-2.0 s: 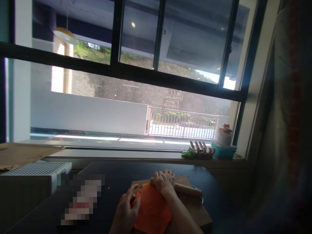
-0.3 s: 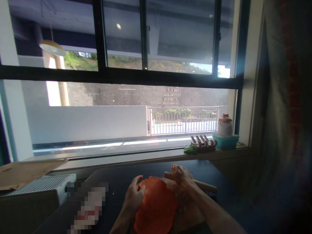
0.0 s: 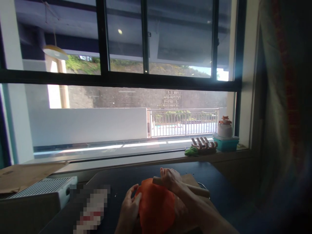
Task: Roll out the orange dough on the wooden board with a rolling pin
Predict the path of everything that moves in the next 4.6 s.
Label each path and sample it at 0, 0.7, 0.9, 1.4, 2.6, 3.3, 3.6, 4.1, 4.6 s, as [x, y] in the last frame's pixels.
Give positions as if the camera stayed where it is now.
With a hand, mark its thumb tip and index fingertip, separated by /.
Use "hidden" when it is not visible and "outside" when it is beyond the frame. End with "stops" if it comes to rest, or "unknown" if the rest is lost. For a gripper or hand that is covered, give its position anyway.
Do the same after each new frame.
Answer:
flat orange dough: [156, 206] [158, 215] [156, 219] [157, 217] [157, 217] [157, 217] [155, 217] [156, 217] [158, 216]
wooden rolling pin: [181, 187] [180, 190] [180, 197] [179, 193] [179, 191] [180, 191] [179, 195] [178, 192] [179, 190]
left hand: [138, 191]/[139, 186] [141, 198]/[139, 188] stops
right hand: [161, 167]/[162, 178] [157, 177]/[159, 175] [154, 183]/[155, 188] [155, 181]/[156, 186] [154, 178]/[158, 182] [154, 178]/[157, 184] [153, 185]/[155, 187] [153, 183]/[156, 187] [155, 176]/[158, 183]

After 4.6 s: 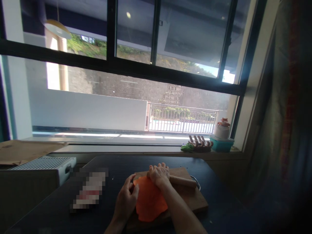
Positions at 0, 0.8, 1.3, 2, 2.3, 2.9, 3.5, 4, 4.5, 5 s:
flat orange dough: [150, 199] [152, 196] [155, 193] [159, 189] [160, 200] [158, 204] [158, 204] [156, 204] stops
wooden rolling pin: [172, 179] [182, 176] [195, 178] [186, 178] [179, 181] [175, 184] stops
left hand: [136, 184]/[135, 175] [136, 186]/[143, 182] unknown
right hand: [151, 165]/[153, 171] [163, 162]/[164, 168] [177, 163]/[177, 168] [169, 159]/[168, 167] [158, 168]/[159, 177] [153, 174]/[154, 170] [152, 173]/[152, 175] [150, 175]/[152, 176] stops

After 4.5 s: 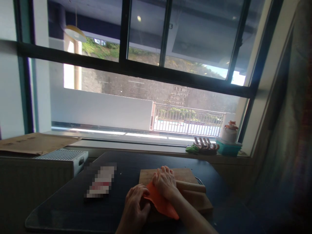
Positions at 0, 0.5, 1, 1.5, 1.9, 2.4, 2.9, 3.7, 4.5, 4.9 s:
wooden rolling pin: [179, 185] [179, 184] [179, 182] [180, 181] [179, 181] [179, 184] [179, 182] [179, 179] [185, 184] [180, 186]
left hand: [145, 203]/[150, 195] [145, 200]/[149, 190] [145, 200]/[149, 190] [145, 200]/[149, 190] [144, 201]/[149, 188] stops
right hand: [156, 173]/[157, 172] [156, 172]/[157, 173] [156, 169]/[158, 171] [157, 167]/[159, 169] [156, 169]/[157, 171] [155, 171]/[156, 173] [155, 169]/[156, 172] [163, 164]/[165, 172] [162, 172]/[165, 179] [159, 175]/[159, 176]

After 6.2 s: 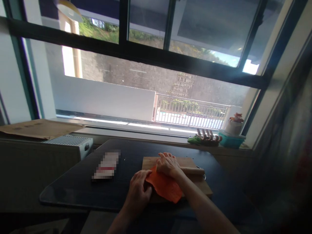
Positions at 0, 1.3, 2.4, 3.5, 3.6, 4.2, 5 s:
flat orange dough: [165, 185] [161, 184] [162, 185] [163, 184] [164, 183] [163, 170] [159, 182]
wooden rolling pin: [181, 170] [179, 169] [180, 170] [181, 168] [181, 166] [184, 163] [179, 173]
left hand: [147, 186]/[152, 173] [148, 183]/[150, 175] [147, 185]/[152, 176] [145, 187]/[152, 177] [143, 187]/[150, 176] [152, 175]/[154, 170] [152, 191]/[154, 178]
right hand: [158, 160]/[158, 156] [157, 159]/[159, 161] [158, 159]/[158, 159] [161, 151]/[162, 152] [164, 147]/[164, 149] [172, 147]/[171, 152] [158, 159]/[160, 159]

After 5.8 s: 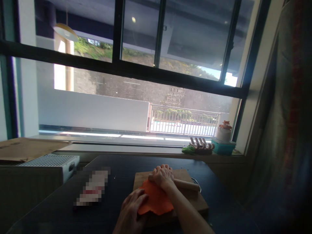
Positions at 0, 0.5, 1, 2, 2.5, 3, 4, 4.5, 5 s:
wooden rolling pin: [175, 183] [174, 184] [174, 181] [175, 180] [178, 178] [185, 177] [181, 181] [165, 184] [153, 188]
left hand: [144, 212]/[148, 197] [143, 211]/[149, 197] [144, 212]/[148, 197] [144, 214]/[148, 195] [146, 184]/[145, 180] [150, 184]/[148, 180] [140, 178]/[141, 171] [149, 186]/[155, 182] [138, 179]/[141, 176]
right hand: [155, 170]/[156, 173] [152, 171]/[155, 174] [154, 166]/[157, 170] [155, 167]/[157, 171] [165, 165]/[166, 171] [172, 164]/[172, 170] [167, 167]/[168, 175] [174, 172]/[174, 178] [162, 177]/[162, 184]

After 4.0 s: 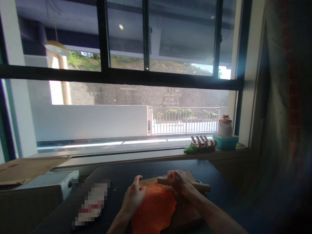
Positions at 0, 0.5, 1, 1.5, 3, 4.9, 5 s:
wooden rolling pin: [184, 185] [168, 190] [155, 196] [159, 198] [158, 194] [155, 205] [160, 202]
left hand: [141, 187]/[141, 179] [151, 194]/[157, 190] [137, 189]/[141, 185] [149, 199]/[148, 187] [149, 186]/[147, 177] [147, 207]/[147, 200] [150, 196]/[150, 192]
right hand: [168, 172]/[170, 179] [176, 176]/[177, 182] [163, 183]/[165, 191] [168, 186]/[168, 189] [167, 181]/[167, 183] [167, 205]/[165, 195] [167, 196]/[165, 190]

